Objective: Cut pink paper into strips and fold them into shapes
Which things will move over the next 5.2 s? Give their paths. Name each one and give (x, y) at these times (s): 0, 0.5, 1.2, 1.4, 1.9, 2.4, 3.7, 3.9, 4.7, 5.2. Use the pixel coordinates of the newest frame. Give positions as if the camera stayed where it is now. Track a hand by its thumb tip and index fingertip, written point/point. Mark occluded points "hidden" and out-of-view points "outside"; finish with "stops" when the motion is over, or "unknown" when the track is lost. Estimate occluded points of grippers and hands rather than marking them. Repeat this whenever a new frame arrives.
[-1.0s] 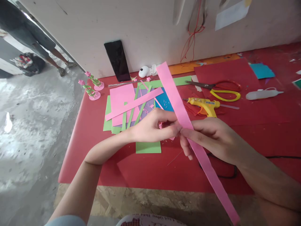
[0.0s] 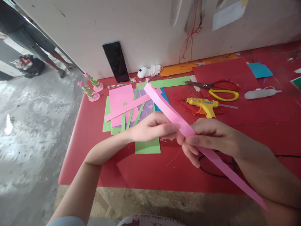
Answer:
long folded pink paper strip: (197, 141) (188, 139) (195, 147) (191, 143) (194, 156) (194, 153) (203, 155) (190, 143) (196, 168) (188, 162)
left hand: (187, 129)/(174, 146) (188, 130)/(172, 140) (191, 127)/(164, 136) (190, 126)/(174, 142) (187, 121)/(167, 133) (187, 118)/(171, 128) (174, 104)/(158, 117) (176, 111)/(163, 121) (172, 120)/(163, 132) (171, 125)/(162, 134)
right hand: (184, 139)/(192, 154) (174, 141)/(186, 159) (175, 133)/(180, 152) (175, 132)/(179, 148) (172, 127)/(171, 139) (172, 124)/(177, 137) (176, 125)/(184, 142) (174, 124)/(180, 137) (175, 133)/(184, 155) (172, 130)/(179, 147)

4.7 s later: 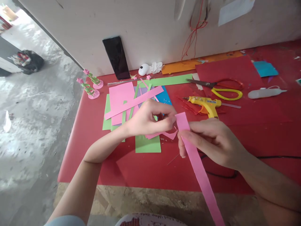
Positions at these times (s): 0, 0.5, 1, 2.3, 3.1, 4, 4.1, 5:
long folded pink paper strip: (199, 169) (190, 162) (204, 172) (210, 171) (212, 169) (202, 137) (198, 127) (188, 139)
left hand: (174, 119)/(165, 131) (173, 124)/(163, 133) (172, 126)/(164, 138) (174, 125)/(167, 141) (175, 126)/(166, 141) (166, 89)/(153, 108) (153, 76)/(143, 99) (184, 106)/(166, 124)
right hand: (178, 132)/(186, 155) (175, 129)/(181, 147) (175, 134)/(187, 161) (180, 132)/(185, 152) (179, 133)/(192, 155) (173, 120)/(179, 133) (176, 120)/(180, 132) (174, 116)/(173, 132)

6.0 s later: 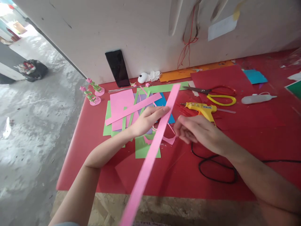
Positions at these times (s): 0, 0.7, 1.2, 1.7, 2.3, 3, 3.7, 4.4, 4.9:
long folded pink paper strip: (155, 148) (161, 136) (175, 125) (173, 127) (179, 122) (214, 120) (196, 114) (177, 122) (191, 115)
left hand: (176, 105)/(160, 123) (182, 121)/(177, 132) (187, 122)/(180, 136) (188, 123)/(175, 135) (185, 123)/(175, 134) (180, 128)/(176, 144) (184, 124)/(167, 139) (178, 115)/(177, 140) (184, 130)/(170, 133)
right hand: (174, 116)/(180, 138) (176, 116)/(183, 127) (186, 111)/(188, 125) (184, 113)/(192, 126) (201, 103)/(206, 118) (172, 120)/(157, 121) outside/(250, 57) (181, 120)/(184, 126) (176, 118)/(181, 124)

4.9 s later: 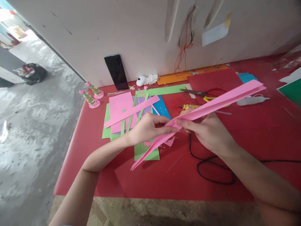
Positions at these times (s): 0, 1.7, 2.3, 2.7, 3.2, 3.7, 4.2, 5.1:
long folded pink paper strip: (187, 117) (171, 108) (142, 126) (141, 127) (148, 128) (171, 138) (151, 148) (152, 147)
left hand: (181, 132)/(168, 135) (128, 111)/(147, 115) (176, 128)/(176, 115) (176, 135)/(174, 118) (172, 134)/(173, 127) (168, 137)/(168, 138) (178, 138)/(170, 146) (188, 125)/(187, 141)
right hand: (173, 121)/(178, 126) (194, 96)/(202, 99) (175, 124)/(170, 125) (174, 139)/(169, 128) (179, 132)/(178, 139) (179, 135)/(175, 137) (187, 125)/(192, 136) (178, 127)/(192, 140)

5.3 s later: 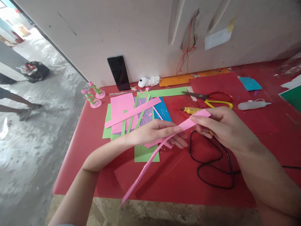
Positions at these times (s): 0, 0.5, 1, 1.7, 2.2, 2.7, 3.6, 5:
long folded pink paper strip: (160, 146) (151, 150) (172, 141) (167, 140) (183, 130) (188, 125) (205, 111) (229, 108)
left hand: (186, 129)/(190, 141) (189, 131)/(188, 146) (187, 127)/(195, 143) (188, 129)/(188, 145) (194, 132)/(194, 149) (190, 133)/(197, 150) (187, 128)/(192, 142) (196, 140)/(187, 154)
right hand: (184, 118)/(199, 132) (190, 113)/(208, 132) (192, 113)/(209, 131) (190, 112)/(206, 132) (182, 121)/(200, 136) (189, 113)/(202, 127) (182, 121)/(197, 138) (232, 92)/(260, 113)

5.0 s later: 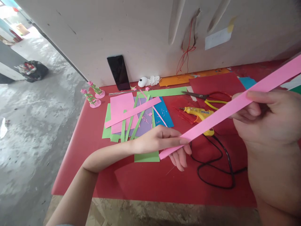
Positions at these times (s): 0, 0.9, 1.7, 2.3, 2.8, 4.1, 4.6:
long folded pink paper strip: (230, 108) (239, 118) (238, 127) (237, 103) (237, 109) (234, 114) (235, 114)
left hand: (196, 140)/(188, 154) (180, 136)/(172, 143) (177, 142)/(172, 147) (174, 139)/(171, 146) (173, 139)/(174, 143) (171, 133)/(168, 144) (171, 136)/(172, 139)
right hand: (233, 92)/(261, 114) (183, 129)/(188, 140) (179, 136)/(188, 134) (208, 110)/(216, 119) (185, 127)/(191, 129) (196, 118)/(205, 121) (184, 125)/(189, 129)

